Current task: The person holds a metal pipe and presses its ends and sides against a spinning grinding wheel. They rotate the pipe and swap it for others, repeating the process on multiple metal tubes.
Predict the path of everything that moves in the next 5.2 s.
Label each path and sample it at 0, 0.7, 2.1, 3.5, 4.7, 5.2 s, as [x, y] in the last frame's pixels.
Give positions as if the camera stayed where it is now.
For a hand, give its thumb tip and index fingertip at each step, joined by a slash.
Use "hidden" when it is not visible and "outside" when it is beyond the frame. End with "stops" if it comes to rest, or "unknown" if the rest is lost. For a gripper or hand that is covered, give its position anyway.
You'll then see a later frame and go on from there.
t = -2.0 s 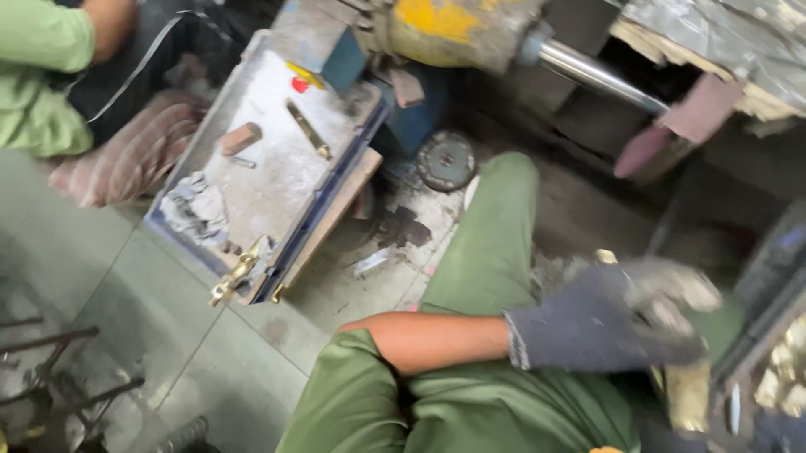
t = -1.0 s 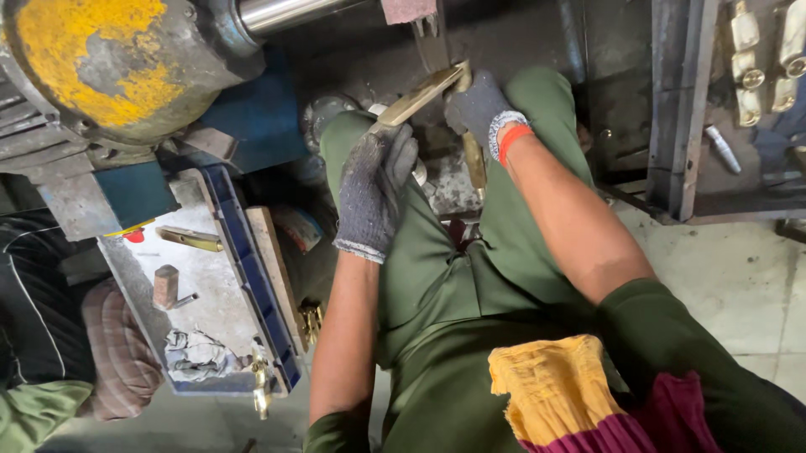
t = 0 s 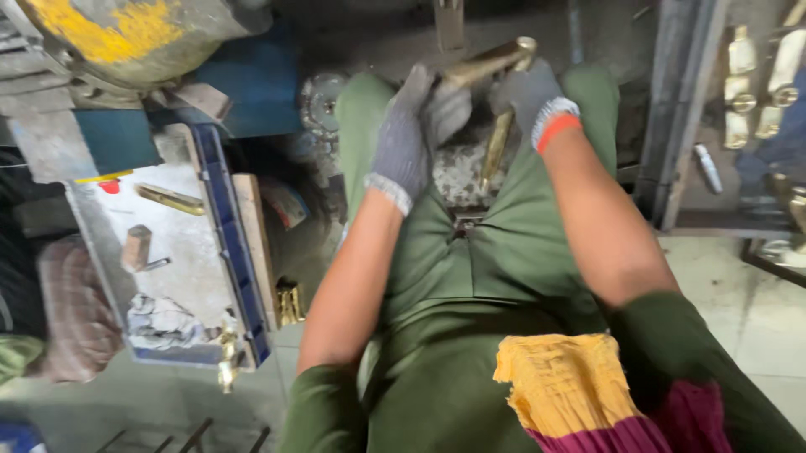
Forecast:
L-shaped brass handle: [491, 63] [566, 166] [466, 66] [474, 203] [477, 156] [463, 106]
left hand: [421, 73]/[449, 72] [469, 228]/[453, 149] [455, 82]/[443, 76] [438, 202]/[433, 184] [418, 121]/[444, 94] [423, 61]/[450, 58]
right hand: [497, 94]/[502, 84] [528, 222]/[521, 218] [497, 82]/[494, 78] [527, 217]/[551, 166] [460, 221]/[462, 193] [443, 155]/[446, 134]

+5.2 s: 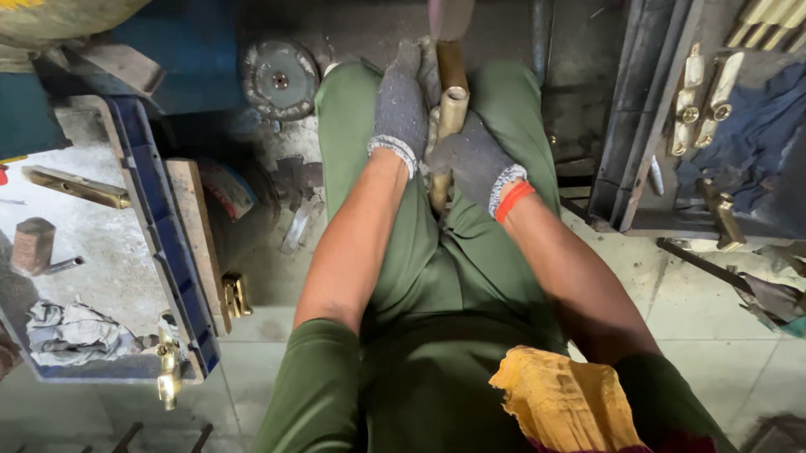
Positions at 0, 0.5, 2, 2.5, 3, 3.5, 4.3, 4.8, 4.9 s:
L-shaped brass handle: [452, 101] [447, 103] [428, 109] [474, 245] [471, 163] [448, 122] [441, 103] [463, 196] [459, 180]
left hand: [410, 45]/[439, 46] [405, 46]/[435, 47] [378, 52]/[411, 50] [373, 223]/[422, 176] [397, 93]/[447, 89] [397, 55]/[437, 57] [402, 43]/[434, 52] [384, 133]/[437, 142] [381, 109]/[431, 127]
right hand: [430, 152]/[433, 130] [432, 141]/[432, 121] [422, 161]/[425, 160] [462, 275]/[468, 234] [443, 241]/[452, 211] [423, 159]/[426, 135] [437, 148]/[433, 142] [452, 238]/[450, 223] [446, 230]/[446, 214]

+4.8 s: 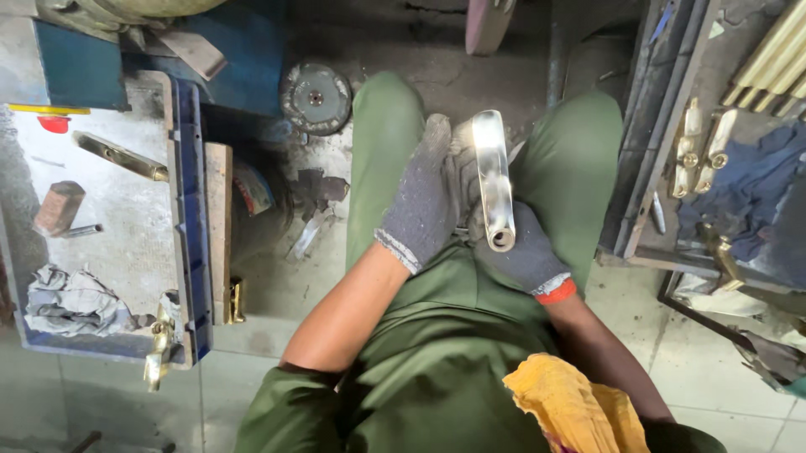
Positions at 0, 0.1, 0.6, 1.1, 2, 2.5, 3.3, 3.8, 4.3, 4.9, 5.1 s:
L-shaped brass handle: [495, 186] [493, 171] [485, 121] [484, 129] [479, 219] [503, 232] [480, 136] [462, 148] [476, 141] [509, 163] [511, 171]
left hand: [441, 114]/[485, 127] [440, 95]/[481, 115] [449, 70]/[482, 77] [446, 70]/[476, 71] [406, 168]/[433, 153] [439, 204]/[465, 187] [442, 78]/[478, 84] [456, 111]/[471, 114] [429, 133]/[453, 117] [333, 246]/[359, 202] [416, 247]/[422, 195]
right hand: [475, 232]/[475, 217] [471, 222]/[472, 207] [466, 158]/[471, 145] [464, 153]/[466, 143] [470, 259]/[474, 234] [475, 280]/[491, 237] [463, 166]/[463, 156] [455, 162]/[465, 167] [480, 146]/[468, 165] [499, 196]/[515, 184] [492, 213]/[493, 200]

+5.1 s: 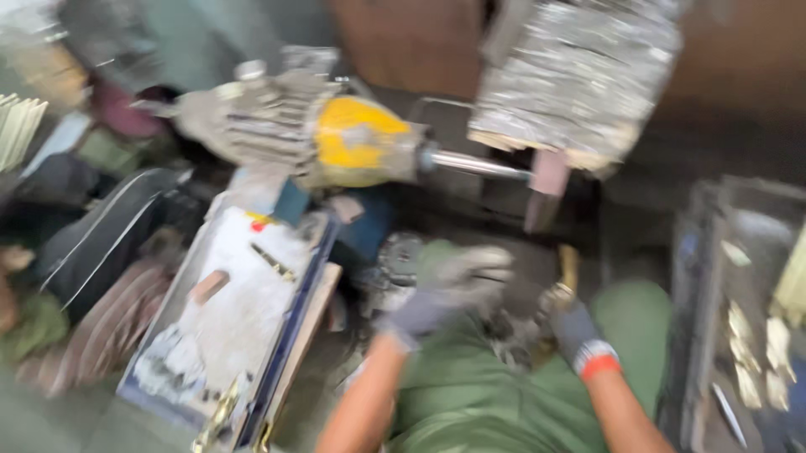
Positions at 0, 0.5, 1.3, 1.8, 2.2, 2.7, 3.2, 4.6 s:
L-shaped brass handle: [563, 289] [548, 285] [525, 277] [545, 299] [527, 307] [551, 309] [580, 305] [585, 323]
brown polishing compound block: hidden hidden hidden [626, 276] [533, 238] [716, 380] hidden hidden
left hand: [483, 304]/[492, 269] [514, 335]/[516, 311] [518, 313]/[519, 307] [537, 321]/[541, 304] [526, 327]/[521, 307] [538, 335]/[534, 312] [540, 325]/[553, 307] [539, 257]/[574, 242]
right hand: [545, 324]/[546, 313] [504, 308]/[521, 297] [673, 375]/[682, 381] [622, 293]/[622, 281] [532, 243]/[536, 243] [698, 372]/[716, 383] [621, 351]/[651, 322] [525, 367]/[545, 350]

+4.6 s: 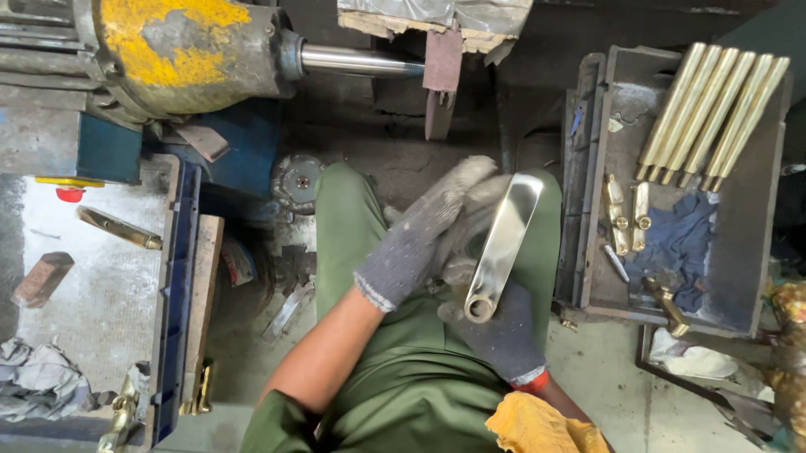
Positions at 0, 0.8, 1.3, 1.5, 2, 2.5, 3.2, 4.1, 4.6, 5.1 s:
L-shaped brass handle: [502, 252] [444, 174] [446, 171] [443, 168] [440, 169] [465, 255] [473, 252] [446, 168] [428, 173] [444, 232]
left hand: [445, 197]/[485, 168] [411, 133]/[435, 140] [412, 124]/[438, 132] [412, 126]/[439, 131] [411, 121]/[431, 130] [420, 197]/[454, 194] [427, 193]/[460, 183] [416, 127]/[436, 133] [400, 135]/[412, 141] [360, 190]/[399, 174]
right hand: [445, 310]/[464, 287] [425, 209]/[428, 200] [425, 201]/[426, 201] [428, 202]/[428, 196] [430, 195]/[427, 196] [440, 294]/[449, 273] [443, 299]/[446, 281] [434, 192]/[435, 186] [427, 198]/[427, 194] [447, 265]/[443, 247]

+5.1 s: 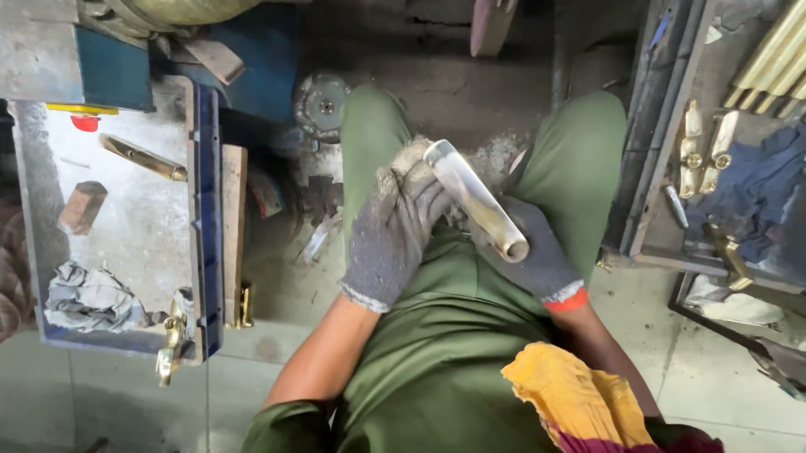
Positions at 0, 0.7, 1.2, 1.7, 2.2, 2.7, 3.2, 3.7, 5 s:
L-shaped brass handle: [479, 204] [593, 235] [602, 262] [492, 216] [521, 235] [520, 245] [511, 234] [493, 229] [465, 84]
short steel rod: [676, 208] [676, 208] [676, 208] [676, 208] [684, 234] [669, 271] [598, 235] hidden [529, 98]
left hand: [380, 165]/[426, 140] [462, 175]/[453, 148] [534, 305]/[546, 266] [497, 286]/[494, 262] [501, 285]/[499, 260] [461, 278]/[459, 259] [398, 244]/[402, 215] [352, 247]/[341, 185] [335, 20]/[338, 38]
right hand: [481, 241]/[478, 221] [623, 244]/[562, 230] [605, 326]/[614, 258] [671, 237]/[695, 231] [685, 232]/[679, 225] [694, 280]/[688, 256] [595, 246]/[593, 230] [579, 210]/[571, 214] [530, 89]/[532, 94]

